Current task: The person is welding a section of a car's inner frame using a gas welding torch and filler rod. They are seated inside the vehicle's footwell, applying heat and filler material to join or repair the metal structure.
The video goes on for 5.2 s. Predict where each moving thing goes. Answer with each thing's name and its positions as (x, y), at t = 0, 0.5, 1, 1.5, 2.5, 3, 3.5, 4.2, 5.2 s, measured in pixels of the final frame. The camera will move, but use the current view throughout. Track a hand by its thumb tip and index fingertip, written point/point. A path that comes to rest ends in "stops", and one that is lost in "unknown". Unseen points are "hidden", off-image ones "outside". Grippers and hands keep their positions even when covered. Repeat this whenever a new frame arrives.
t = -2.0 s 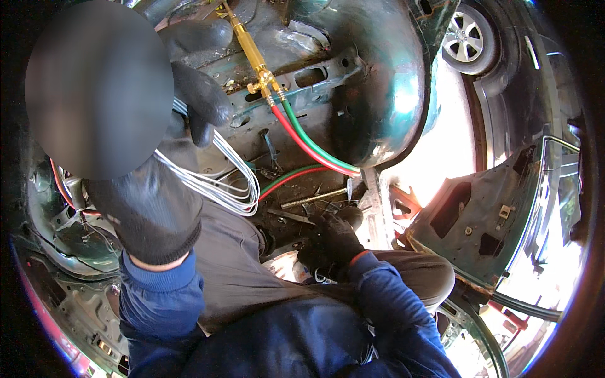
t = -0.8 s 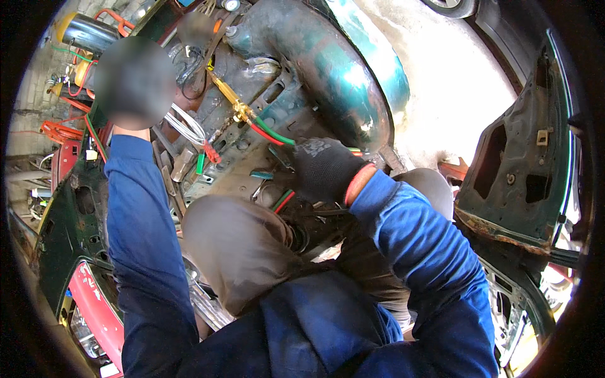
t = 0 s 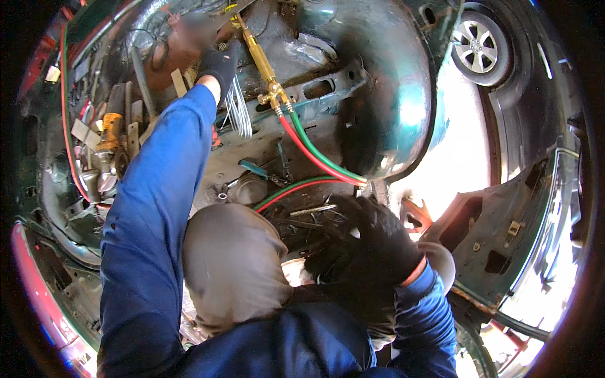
brass gas welding torch with hoses: (260, 60) (260, 60) (260, 60) (258, 59) (286, 190) (296, 139) (409, 109) (407, 107) (399, 169)
coil of silver filler wire: (236, 106) (227, 127) (225, 103) stops
green lighter: (183, 137) (183, 137) (183, 137) (183, 137) (183, 137) (183, 137) (188, 126) (163, 111) (212, 52)
left hand: (228, 42)/(206, 38) (241, 65)/(228, 42) (248, 71)/(238, 41) (171, 164)/(172, 139) (298, 163)/(319, 153) (304, 141)/(317, 114) (185, 122)/(179, 117) (177, 117)/(175, 105) (191, 14)/(219, 22)
right hand: (333, 234)/(332, 202) (366, 218)/(370, 200) (321, 152)/(326, 121) (265, 87)/(279, 70) (350, 287)/(355, 207) (351, 242)/(362, 222) (410, 218)/(431, 194) (411, 232)/(432, 200) (426, 274)/(418, 228)

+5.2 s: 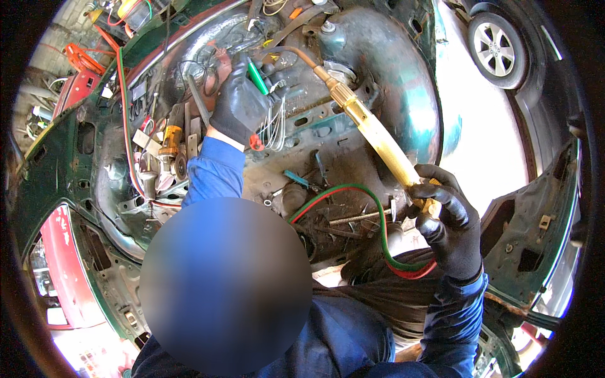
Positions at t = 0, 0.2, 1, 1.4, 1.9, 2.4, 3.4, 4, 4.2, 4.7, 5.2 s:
brass gas welding torch with hoses: (371, 129) (366, 127) (371, 114) (365, 106) (369, 106) (377, 107) (403, 103) (399, 97) stops
green lighter: (257, 77) (252, 71) (270, 83) (367, 144) (373, 139) (376, 141) hidden hidden hidden hidden hidden
left hand: (240, 52)/(259, 57) (242, 52)/(256, 65) (259, 60)/(279, 74) (397, 145)/(396, 150) (396, 138)/(394, 147) (400, 143)/(394, 147) (424, 216)/(433, 174) (427, 206)/(437, 169) stops
right hand: (422, 225)/(416, 193) (420, 224)/(413, 193) (421, 214)/(415, 179) (409, 206)/(409, 167) (407, 198)/(410, 157) (422, 179)/(410, 173) (457, 174)/(440, 168) stops

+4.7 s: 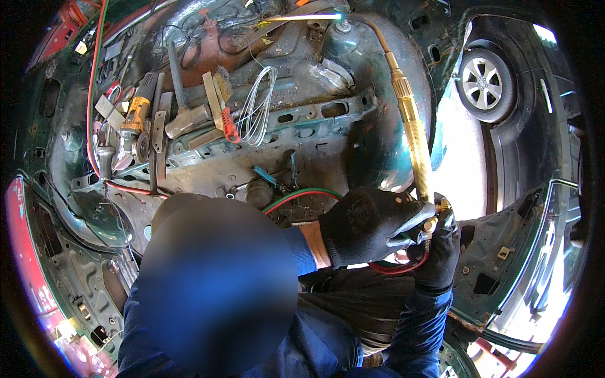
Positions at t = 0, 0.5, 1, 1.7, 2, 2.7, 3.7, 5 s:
brass gas welding torch with hoses: (413, 127) (411, 126) (413, 127) (427, 117) (422, 116) (424, 121) (445, 119) (434, 81)
coil of silver filler wire: (256, 106) (256, 106) (256, 106) (256, 106) (256, 106) (256, 108) (336, 179) (259, 151)
green lighter: hidden hidden hidden (223, 65) (205, 110) hidden (208, 131) (208, 131)
left hand: (418, 237)/(434, 207) (417, 237)/(433, 207) (417, 237)/(433, 208) (244, 93)/(244, 75) (213, 110)/(205, 98) (270, 82)/(258, 66) (330, 159)/(334, 153) (273, 164)/(276, 127)
right hand: (448, 215)/(428, 197) (449, 213)/(429, 196) (451, 213)/(430, 195) (463, 213)/(436, 202) (445, 215)/(441, 201) (436, 225)/(453, 195) (513, 178)/(513, 168) (495, 105)/(504, 96)

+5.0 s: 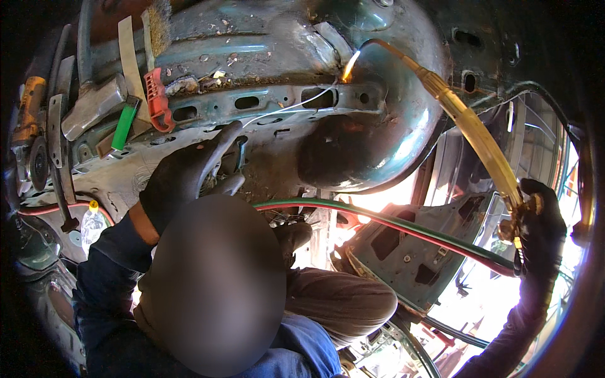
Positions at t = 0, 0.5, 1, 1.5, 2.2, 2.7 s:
brass gas welding torch with hoses: (469, 125) (439, 103) (435, 105) (438, 108) (436, 106) (451, 109)
coil of silver filler wire: (214, 172) (240, 165) (246, 167) (244, 167) (242, 168) (238, 169)
left hand: (231, 182)/(237, 120) (256, 176)/(261, 110) (275, 174)/(270, 101) (266, 172)/(272, 107) (264, 171)/(268, 109) (256, 177)/(259, 113)
right hand: (523, 208)/(526, 186) (501, 163)/(500, 146) (500, 171)/(501, 155) (496, 167)/(499, 153) (502, 178)/(501, 157) (512, 184)/(512, 172)

